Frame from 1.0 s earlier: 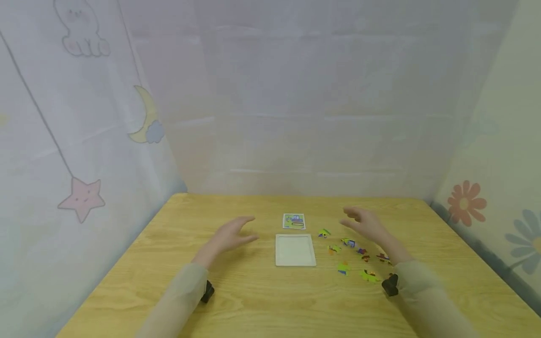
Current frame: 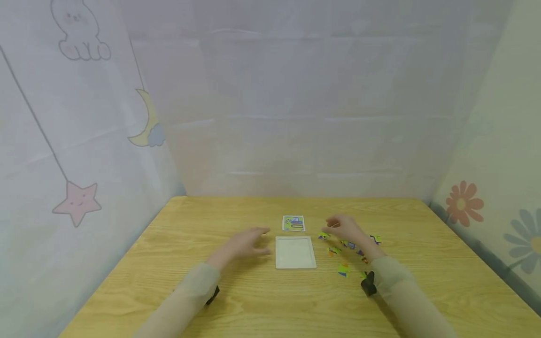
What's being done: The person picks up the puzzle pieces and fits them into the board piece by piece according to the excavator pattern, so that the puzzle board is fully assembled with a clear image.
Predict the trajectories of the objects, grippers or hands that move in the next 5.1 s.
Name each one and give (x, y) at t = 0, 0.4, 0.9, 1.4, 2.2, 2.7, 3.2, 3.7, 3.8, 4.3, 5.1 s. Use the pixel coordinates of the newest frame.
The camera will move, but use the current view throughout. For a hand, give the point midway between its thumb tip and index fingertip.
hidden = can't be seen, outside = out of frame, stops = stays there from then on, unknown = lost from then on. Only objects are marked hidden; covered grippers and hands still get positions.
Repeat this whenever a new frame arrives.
green puzzle piece with dark blue marks: (324, 237) (324, 237) (324, 235) (325, 237) (325, 229) (322, 229) (310, 232) (298, 236) (295, 237) (287, 241) (283, 244)
left hand: (263, 241) (266, 246) (270, 248) (271, 250) unknown
right hand: (318, 225) (317, 230) (316, 235) (317, 237) (320, 226) (318, 224) (305, 228) (293, 232) (290, 232) (281, 235) (277, 239)

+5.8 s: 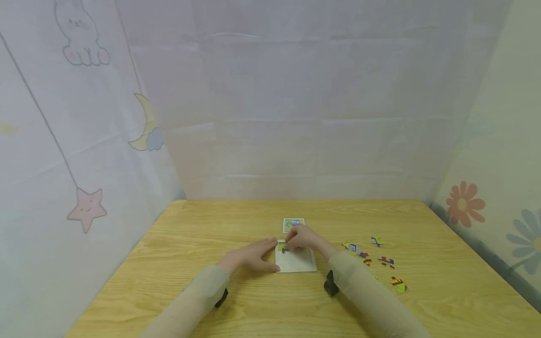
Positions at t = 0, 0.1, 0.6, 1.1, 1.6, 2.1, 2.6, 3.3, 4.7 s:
right hand: (279, 246) (279, 247) (280, 250) (279, 249) (284, 241) (300, 233) (317, 230) (338, 229) (346, 246)

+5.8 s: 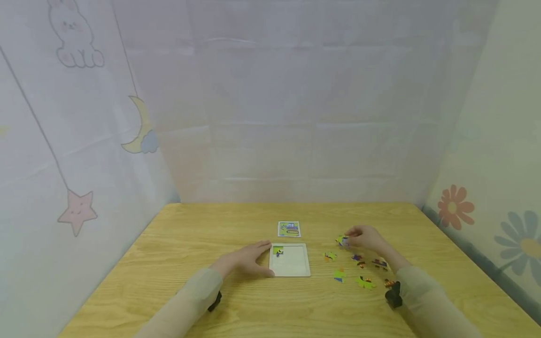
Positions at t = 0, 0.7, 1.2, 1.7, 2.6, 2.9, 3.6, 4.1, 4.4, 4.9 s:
green puzzle piece with blue cab window: (342, 241) (329, 238) (314, 237) (300, 240) (288, 245) (286, 247) stops
right hand: (339, 238) (326, 233) (312, 234) (298, 236) (286, 240) (284, 243) (281, 247) stops

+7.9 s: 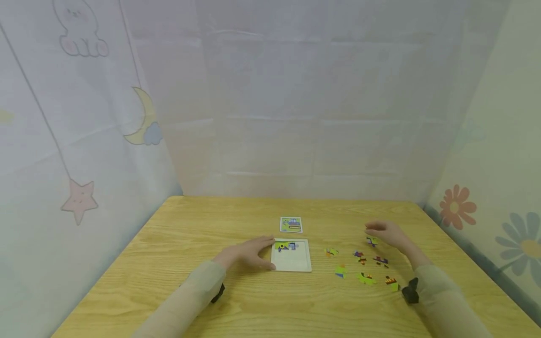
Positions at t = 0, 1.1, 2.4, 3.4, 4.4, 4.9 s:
green puzzle piece with purple stripes: (372, 242) (371, 243) (359, 235) (327, 233) (303, 238) (301, 243)
right hand: (359, 227) (363, 243) (354, 232) (323, 229) (301, 234) (298, 239)

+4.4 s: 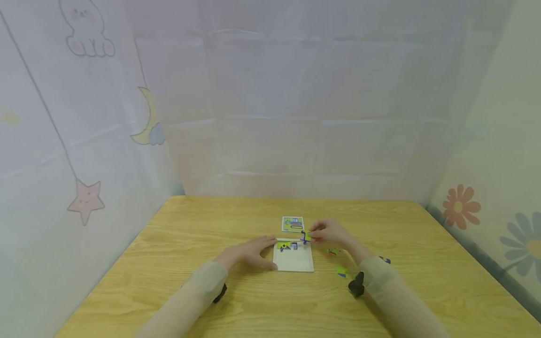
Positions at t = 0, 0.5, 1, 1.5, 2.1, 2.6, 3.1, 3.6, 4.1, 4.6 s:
right hand: (303, 234) (300, 239) (298, 241) (297, 246) (296, 247) (296, 246) (299, 244) (308, 235) (321, 234) (325, 238)

